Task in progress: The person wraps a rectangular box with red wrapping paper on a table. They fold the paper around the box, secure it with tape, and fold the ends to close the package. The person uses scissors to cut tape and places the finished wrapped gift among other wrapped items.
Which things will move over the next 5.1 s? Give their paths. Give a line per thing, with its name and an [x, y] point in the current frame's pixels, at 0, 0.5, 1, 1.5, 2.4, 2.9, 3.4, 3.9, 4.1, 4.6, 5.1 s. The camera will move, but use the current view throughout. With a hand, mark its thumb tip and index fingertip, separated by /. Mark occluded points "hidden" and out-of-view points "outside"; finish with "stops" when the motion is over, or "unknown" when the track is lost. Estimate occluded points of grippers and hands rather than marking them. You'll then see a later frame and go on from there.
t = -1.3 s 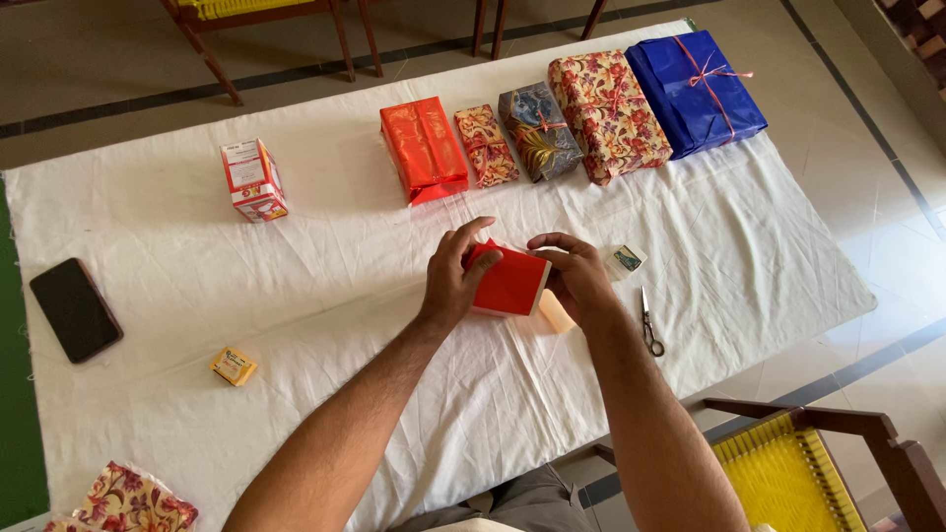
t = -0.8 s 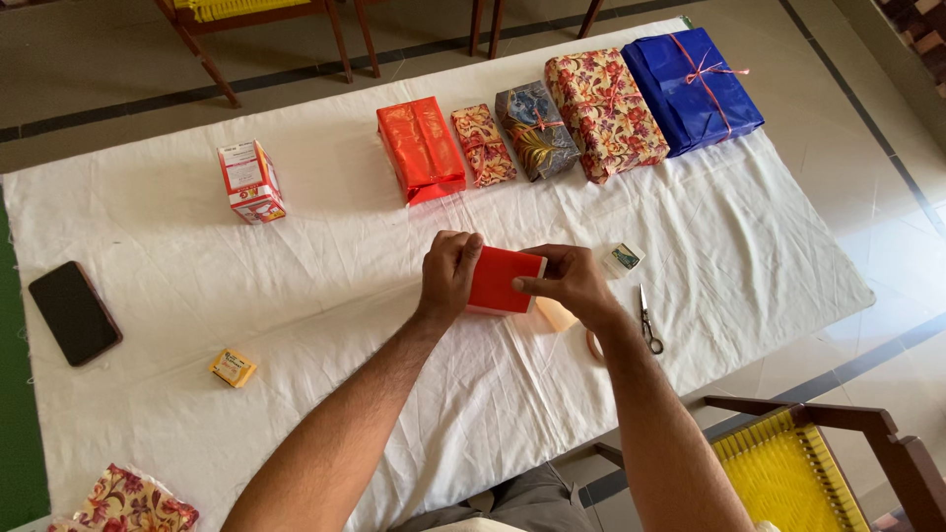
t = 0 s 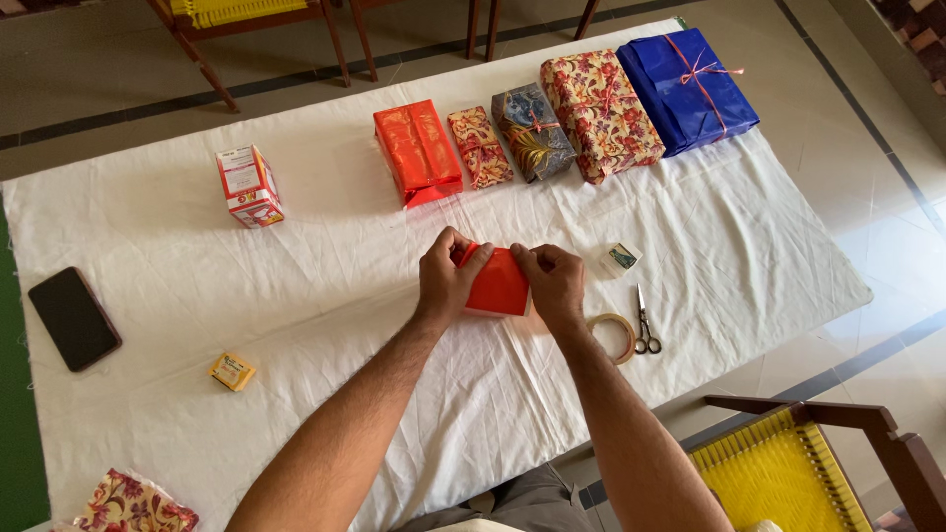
box in red wrapping paper: [495, 282] [492, 286] [494, 287] [492, 291] [490, 293] [491, 298] [489, 299] [488, 301] [446, 274] [455, 300] [449, 296]
flat beige rectangular block: [539, 307] [539, 307] [539, 307] [539, 307] [539, 307] [539, 307] [539, 307] [539, 307] [539, 307] [539, 307] [530, 281]
left hand: [488, 247]/[471, 255] [503, 280]/[475, 247] [491, 260]/[472, 246] [473, 247]/[467, 239] [474, 242]/[464, 257] [488, 265]/[477, 268] [471, 265]/[475, 266] [473, 268]/[475, 274] [470, 275]/[467, 273] [511, 344]/[503, 323] [501, 339]/[496, 311]
right hand: [517, 247]/[521, 261] [515, 255]/[527, 269] [484, 287]/[514, 254] [521, 258]/[520, 249] [494, 276]/[499, 261] [515, 270]/[510, 267] [518, 272]/[516, 270] [520, 274]/[519, 271] [520, 271]/[536, 272] [502, 303]/[507, 304] [534, 313]/[553, 293]

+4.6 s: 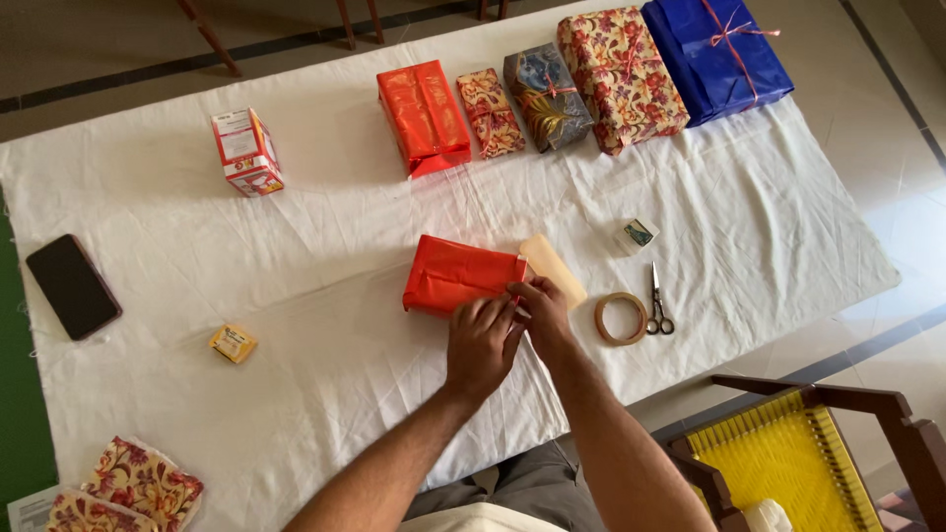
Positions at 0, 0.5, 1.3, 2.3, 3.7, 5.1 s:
flat beige rectangular block: [551, 270] [544, 264] [505, 276] stops
roll of clear tape: [621, 318] [621, 318] [621, 318] [607, 237] [619, 244] [691, 220]
left hand: [520, 327]/[512, 305] [509, 321]/[505, 292] [528, 310]/[526, 298] [614, 253]/[608, 246] [689, 199]/[699, 172] [756, 167]/[764, 107]
right hand: [511, 283]/[516, 283] [544, 294]/[565, 274] [567, 300]/[579, 264] [604, 278]/[649, 211] [704, 152]/[701, 148] [728, 210]/[729, 148]

